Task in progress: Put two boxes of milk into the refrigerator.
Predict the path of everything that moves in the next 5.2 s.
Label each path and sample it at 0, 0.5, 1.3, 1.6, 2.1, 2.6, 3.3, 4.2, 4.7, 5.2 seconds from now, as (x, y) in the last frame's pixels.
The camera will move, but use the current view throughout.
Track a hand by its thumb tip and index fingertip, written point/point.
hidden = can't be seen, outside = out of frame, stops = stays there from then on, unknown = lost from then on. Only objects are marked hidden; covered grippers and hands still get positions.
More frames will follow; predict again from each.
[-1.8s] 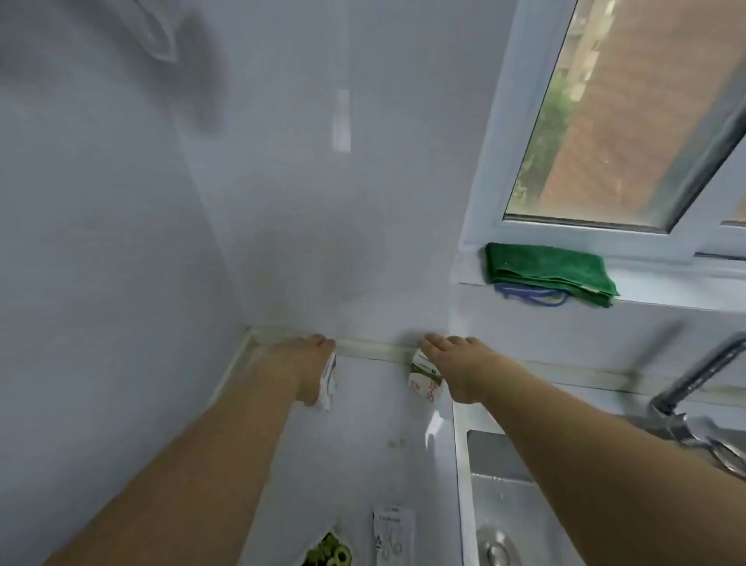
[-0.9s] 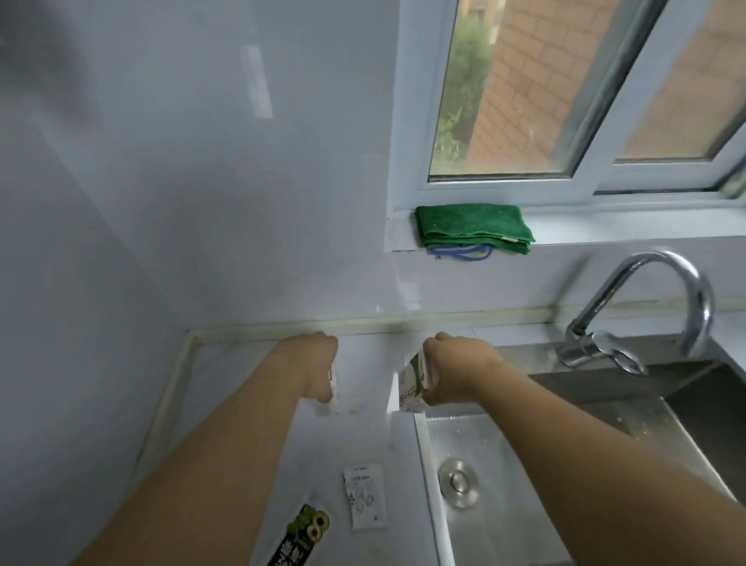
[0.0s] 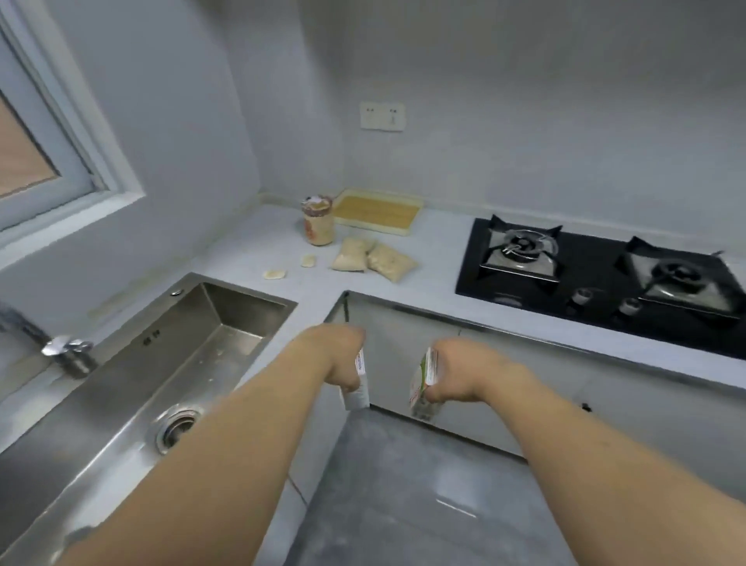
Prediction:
white milk carton: (357, 384) (633, 352) outside outside outside outside outside stops
white and green milk carton: (425, 386) (705, 397) outside outside outside outside stops
left hand: (355, 384)/(353, 352) (637, 351)/(645, 328) outside outside outside outside outside outside outside unknown
right hand: (428, 394)/(435, 372) (716, 395)/(738, 384) outside outside outside outside unknown

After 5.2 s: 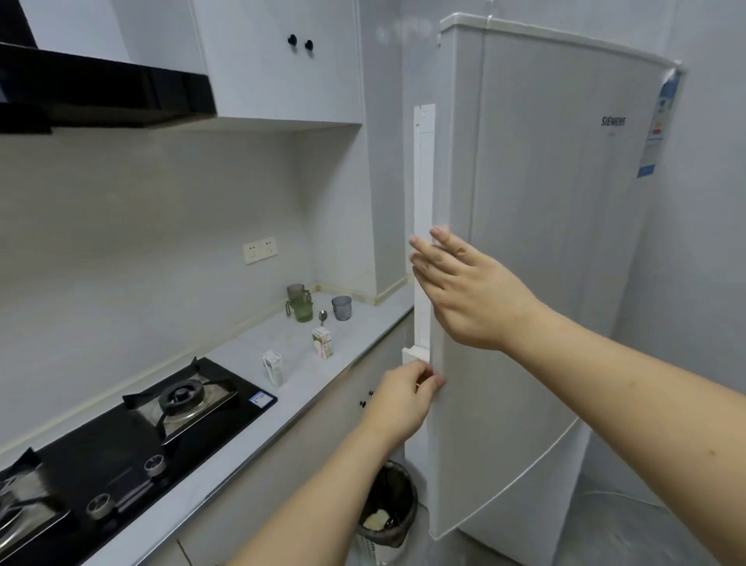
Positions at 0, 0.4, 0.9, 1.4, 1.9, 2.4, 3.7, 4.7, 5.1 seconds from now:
white milk carton: (273, 368) (273, 368) (273, 368) (273, 368) (276, 368) (341, 317) (511, 270) (503, 271) (503, 271)
white and green milk carton: (323, 342) (323, 342) (323, 342) (323, 342) (316, 348) (376, 324) (524, 284) (523, 276) (523, 276)
white refrigerator door: (548, 263) (554, 270) hidden hidden hidden hidden hidden (502, 328) (502, 328)
left hand: (440, 375)/(435, 391) (448, 400)/(457, 399) (265, 350)/(262, 344) (273, 338)/(265, 330) (278, 360)/(274, 357) (344, 309)/(343, 306) (507, 269)/(517, 251) (371, 260)/(373, 242) (307, 277)/(303, 256)
right hand: (440, 289)/(434, 255) (415, 280)/(408, 247) (313, 305)/(305, 278) (315, 322)/(307, 308) (319, 339)/(308, 331) (370, 316)/(377, 308) (523, 269)/(535, 257) (399, 268)/(410, 251) (346, 285)/(355, 264)

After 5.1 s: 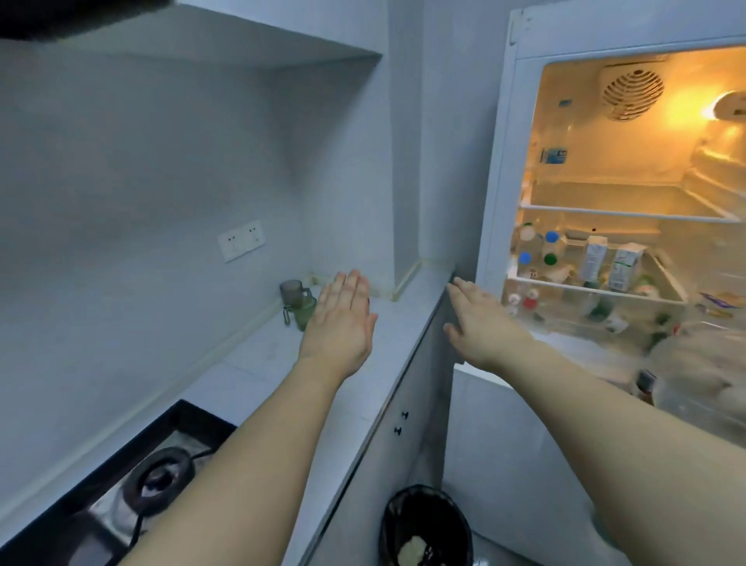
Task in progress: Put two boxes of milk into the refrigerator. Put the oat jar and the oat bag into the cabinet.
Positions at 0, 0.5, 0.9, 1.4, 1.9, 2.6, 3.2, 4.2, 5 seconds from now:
white refrigerator door: (705, 408) (705, 408) (705, 408) outside outside (680, 209) (640, 169) (633, 143) (582, 136)
left hand: (373, 307)/(359, 269) (389, 375)/(360, 303) unknown
right hand: (446, 318)/(450, 278) (545, 374)/(535, 284) unknown

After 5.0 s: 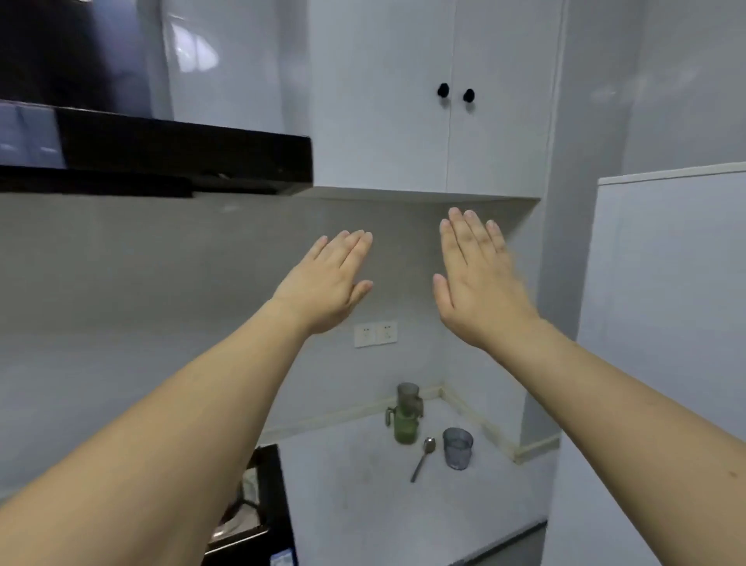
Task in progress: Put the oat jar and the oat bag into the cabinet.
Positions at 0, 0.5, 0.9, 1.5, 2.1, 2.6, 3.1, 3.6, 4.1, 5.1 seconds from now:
left hand: (369, 277)/(364, 231) outside unknown
right hand: (440, 272)/(453, 224) outside unknown

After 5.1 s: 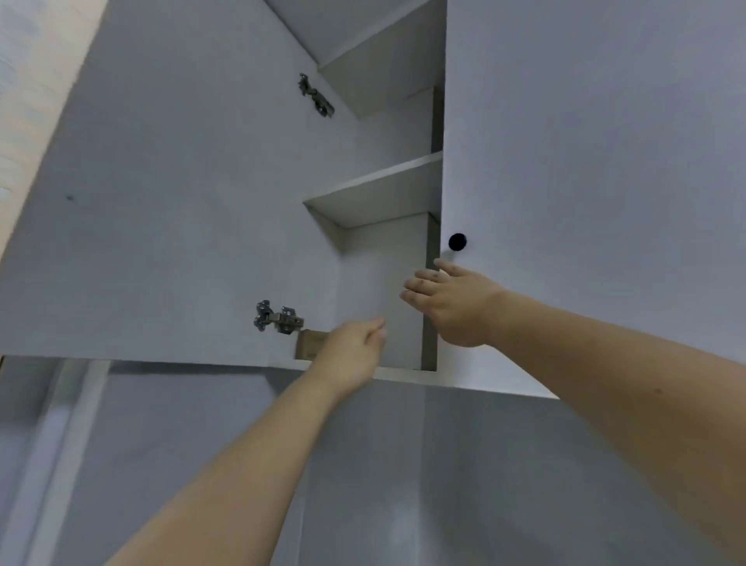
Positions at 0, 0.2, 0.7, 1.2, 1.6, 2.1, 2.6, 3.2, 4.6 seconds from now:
white cabinet door with black knob: (594, 193) (594, 193) (593, 177) outside hidden hidden hidden outside outside
left hand: (382, 328)/(384, 318) (443, 351)/(460, 359) (434, 348)/(447, 353) (423, 332)/(430, 341) unknown
right hand: (430, 309)/(398, 285) (471, 305)/(431, 292) (438, 298)/(414, 286) (420, 231)/(432, 191) outside unknown

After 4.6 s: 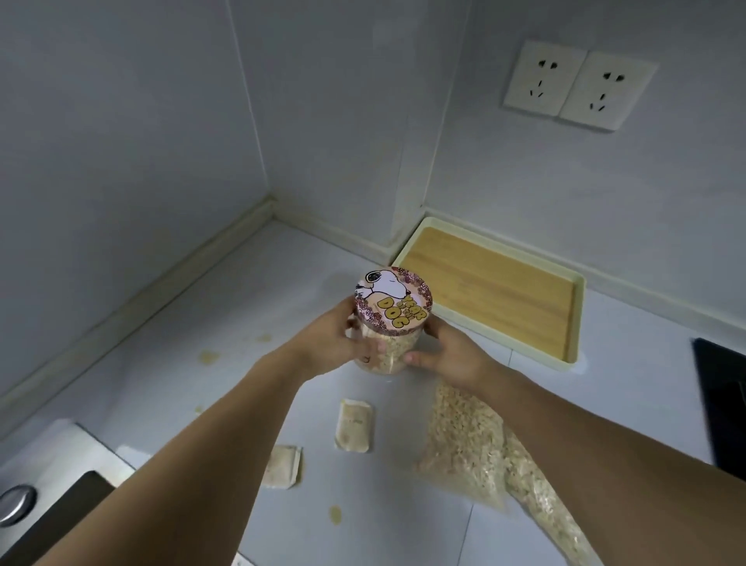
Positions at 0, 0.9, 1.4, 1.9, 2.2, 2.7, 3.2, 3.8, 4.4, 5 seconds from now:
oat jar with patterned lid: (389, 321) (262, 188) hidden hidden hidden hidden hidden hidden hidden hidden
clear bag of oats: (464, 441) (464, 441) (464, 441) (464, 441) (464, 441) (464, 441) (464, 441) (464, 441) (464, 441) (479, 410)
clear bag of oats: (545, 499) (545, 499) (545, 499) (545, 499) (545, 499) (545, 499) (545, 499) (545, 499) (545, 499) (529, 452)
left hand: (388, 350)/(377, 304) (301, 212)/(298, 151) unknown
right hand: (398, 356)/(407, 313) (335, 262)/(335, 204) unknown

